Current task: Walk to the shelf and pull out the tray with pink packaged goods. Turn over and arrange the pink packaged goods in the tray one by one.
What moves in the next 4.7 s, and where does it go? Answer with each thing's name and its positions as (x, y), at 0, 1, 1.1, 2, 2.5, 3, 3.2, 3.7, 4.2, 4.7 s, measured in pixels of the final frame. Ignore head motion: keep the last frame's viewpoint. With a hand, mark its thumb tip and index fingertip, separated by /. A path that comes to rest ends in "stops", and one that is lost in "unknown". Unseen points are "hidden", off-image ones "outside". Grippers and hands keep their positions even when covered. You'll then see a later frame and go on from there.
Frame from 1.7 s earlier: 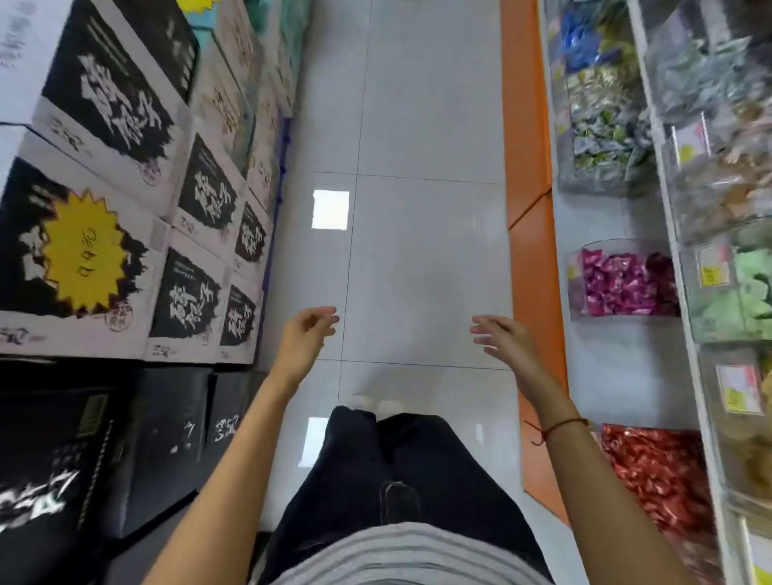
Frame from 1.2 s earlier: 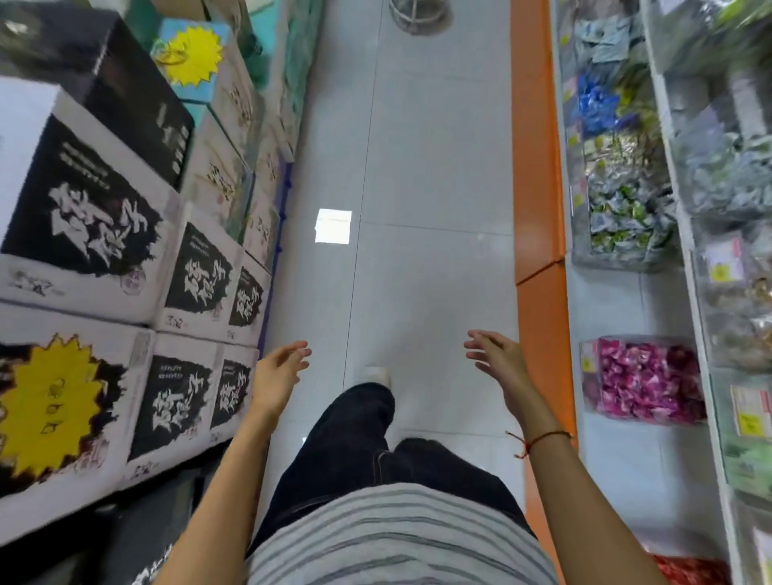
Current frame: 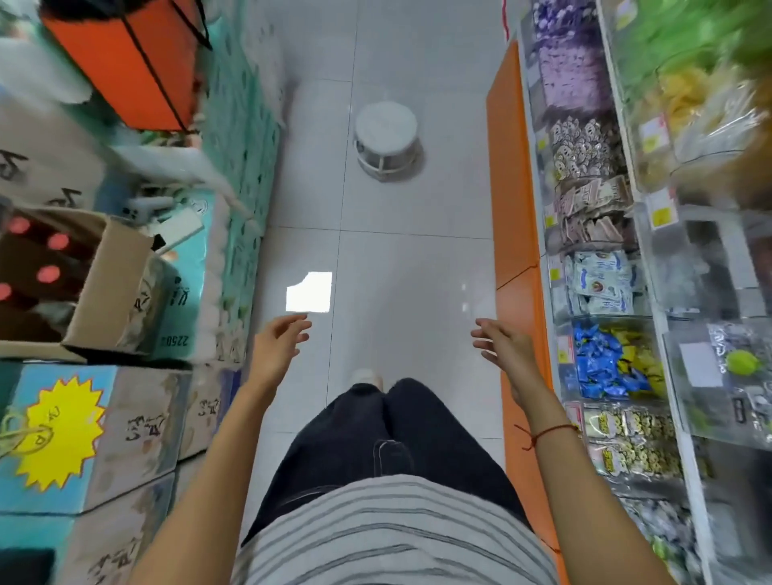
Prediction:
clear tray of pink packets: (575, 80) (575, 80) (575, 80) (575, 80) (575, 80) (560, 86) (563, 87) (563, 81) (545, 82) (548, 88)
left hand: (305, 320)/(309, 315) outside outside (553, 30)/(562, 22) (553, 55)/(567, 51) (554, 53)/(562, 53) (553, 49)/(560, 51) (560, 38)/(552, 42) (539, 41)/(544, 45) (539, 51)/(554, 45)
right hand: (484, 323)/(474, 320) (501, 12)/(495, 15) outside/(505, 1) (560, 64)/(572, 60) (552, 78)/(557, 82) (559, 94)/(570, 97) (563, 105)/(577, 108) (572, 100)/(576, 103) (550, 97)/(555, 102) (550, 105)/(567, 101)

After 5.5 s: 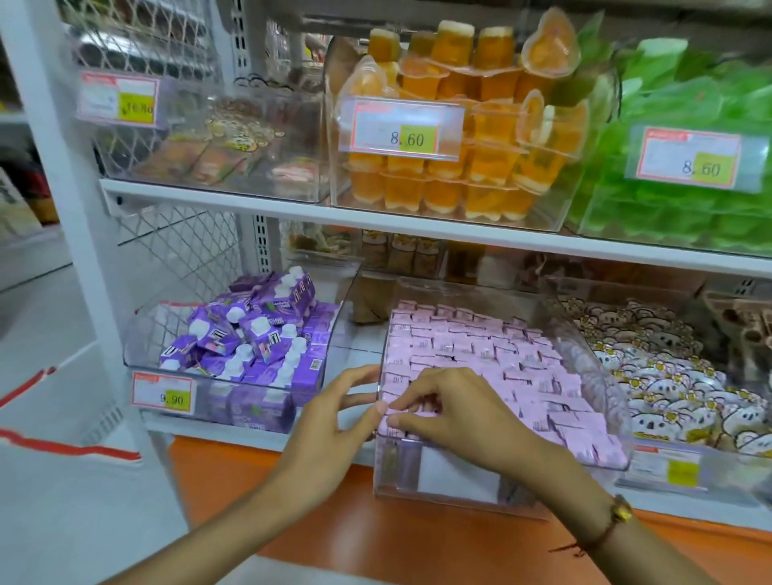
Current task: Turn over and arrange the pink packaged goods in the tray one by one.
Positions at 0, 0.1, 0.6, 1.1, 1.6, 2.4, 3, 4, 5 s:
pink snack packet: (393, 422) (392, 422) (417, 366) (410, 365) (436, 366) (404, 407) (395, 419) stops
pink snack packet: hidden hidden hidden hidden hidden hidden hidden (401, 361) (437, 352)
left hand: (383, 403)/(387, 370) (383, 403)/(385, 375) (426, 399)/(409, 350) (392, 356)/(408, 371) (417, 394)/(405, 348) (405, 419)/(412, 383) (398, 394)/(373, 354) (407, 375)/(395, 320) (411, 338)/(385, 286)
right hand: (382, 411)/(384, 407) (385, 396)/(386, 400) (446, 315)/(439, 325) (437, 330)/(427, 320) (480, 339)/(449, 346) (424, 421)/(415, 417) (416, 389)/(408, 379) (407, 342)/(408, 355) (454, 342)/(438, 334)

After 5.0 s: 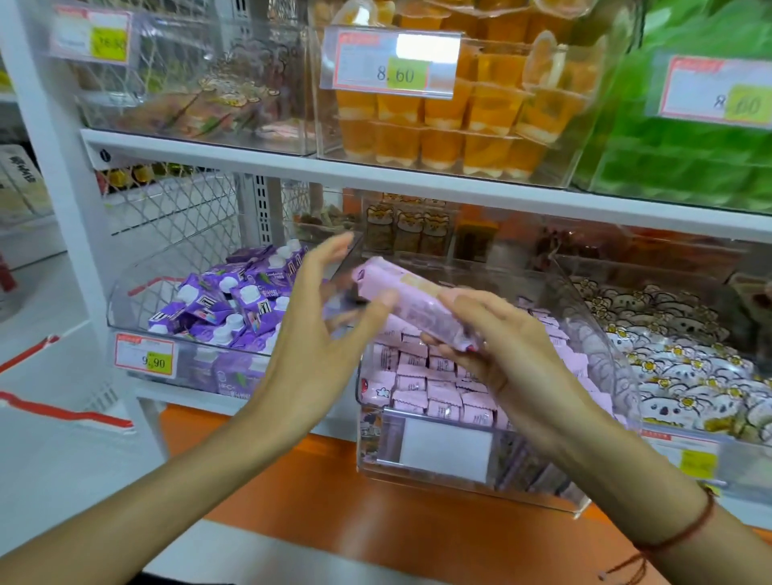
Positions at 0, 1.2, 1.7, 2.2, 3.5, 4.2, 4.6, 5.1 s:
pink snack packet: (414, 302) (427, 315) (384, 365) stops
pink snack packet: hidden hidden hidden (389, 339) (396, 297) (390, 302) (385, 311) (386, 348)
left hand: (392, 295)/(367, 240) (368, 359)/(363, 318) (370, 370)/(375, 323) (376, 358)/(380, 321) (386, 324)/(383, 287) (363, 302)/(348, 259) (386, 309)/(403, 272) (370, 317)/(384, 287)
right hand: (440, 300)/(425, 293) (443, 307)/(451, 289) (392, 362)/(377, 356) (416, 331)/(406, 330) (449, 266)/(438, 275) (409, 318)/(418, 286) (416, 360)/(409, 345) (420, 349)/(412, 322)

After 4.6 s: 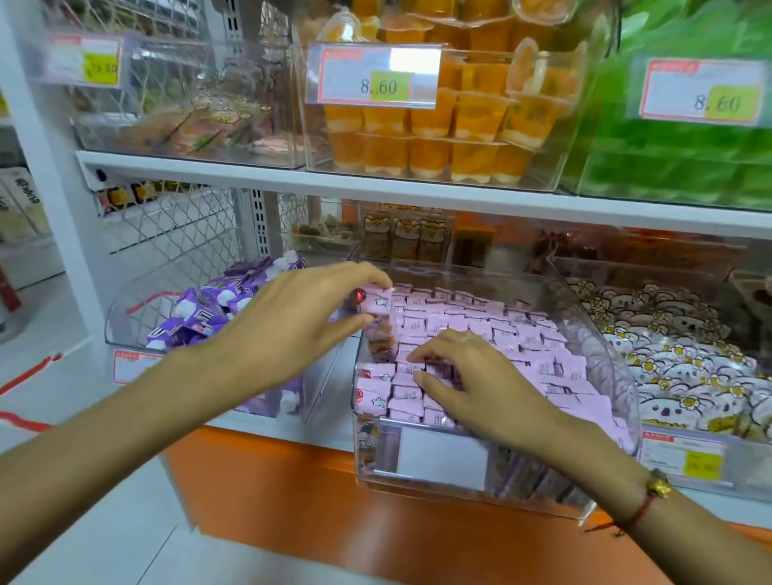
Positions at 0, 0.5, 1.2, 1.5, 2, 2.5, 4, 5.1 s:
pink snack packet: (378, 320) (380, 356) stops
pink snack packet: hidden hidden hidden (388, 335) (386, 327) (400, 315) (389, 329) (382, 338)
left hand: (378, 318)/(394, 280) (363, 326)/(376, 295) (364, 357)/(368, 323) (363, 364)/(371, 322) (368, 357)/(368, 326) (394, 363)/(381, 284) (393, 330)/(401, 311) (362, 342)/(365, 319)
right hand: (411, 368)/(405, 352) (414, 357)/(406, 330) (368, 395)/(361, 368) (382, 337)/(388, 322) (381, 309)/(385, 315) (452, 267)/(439, 278) (420, 355)/(421, 327) (392, 317)/(384, 318)

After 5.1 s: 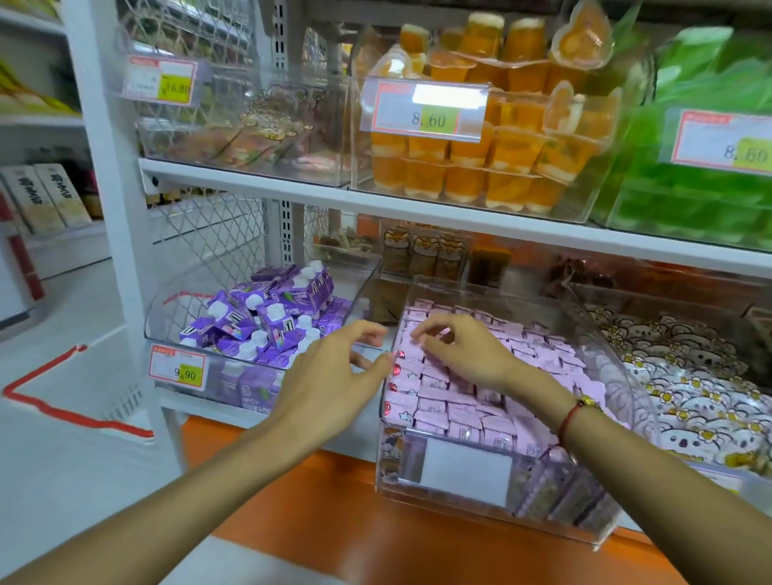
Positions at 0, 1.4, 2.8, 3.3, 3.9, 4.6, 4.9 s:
pink snack packet: (414, 335) (433, 302) (418, 303) (446, 305) (413, 343) stops
left hand: (393, 353)/(395, 332) (407, 316)/(402, 291) (420, 302)/(420, 272) (402, 323)/(407, 307) (408, 323)/(415, 304) (424, 331)/(425, 322) (426, 296)/(428, 296)
right hand: (418, 332)/(409, 332) (450, 266)/(450, 275) (423, 315)/(412, 289) (444, 303)/(468, 283) (414, 351)/(404, 335) (432, 354)/(427, 334) (430, 357)/(425, 335)

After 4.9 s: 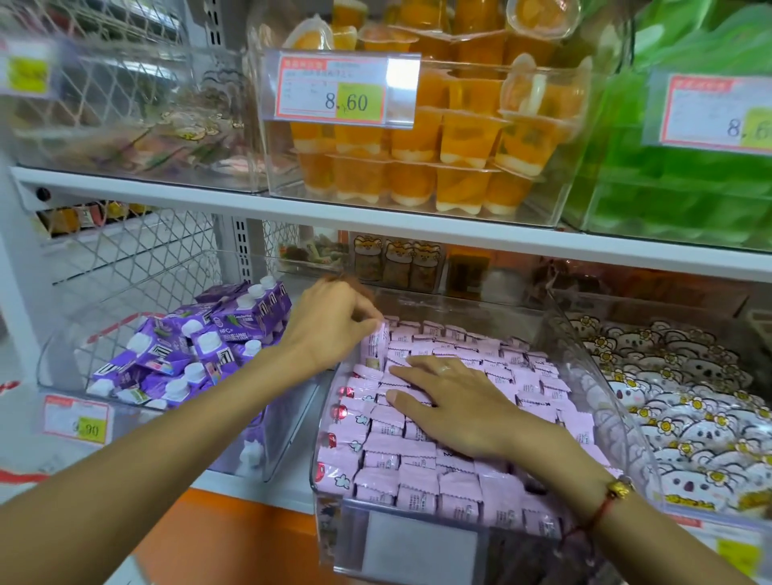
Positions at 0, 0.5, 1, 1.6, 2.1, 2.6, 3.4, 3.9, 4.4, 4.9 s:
pink snack packet: (376, 345) (359, 303) (381, 301) (404, 299) (391, 328) (375, 322) (379, 361) (366, 358) (366, 358) hidden
left hand: (383, 315)/(387, 315) (308, 256)/(316, 253) (332, 264)/(341, 278) (369, 297)/(375, 287) (354, 336)/(358, 334) (370, 322)/(374, 297) (374, 355)/(389, 357) (346, 363)/(356, 351) (347, 364)/(350, 354) (351, 359)/(349, 353)
right hand: (385, 391)/(384, 361) (381, 352)/(396, 332) (396, 301)/(388, 320) (419, 298)/(421, 287) (393, 319)/(415, 312) (365, 324)/(377, 295) (399, 370)/(394, 343) (375, 340)/(377, 330) (368, 347)/(377, 335) (362, 352)/(371, 338)

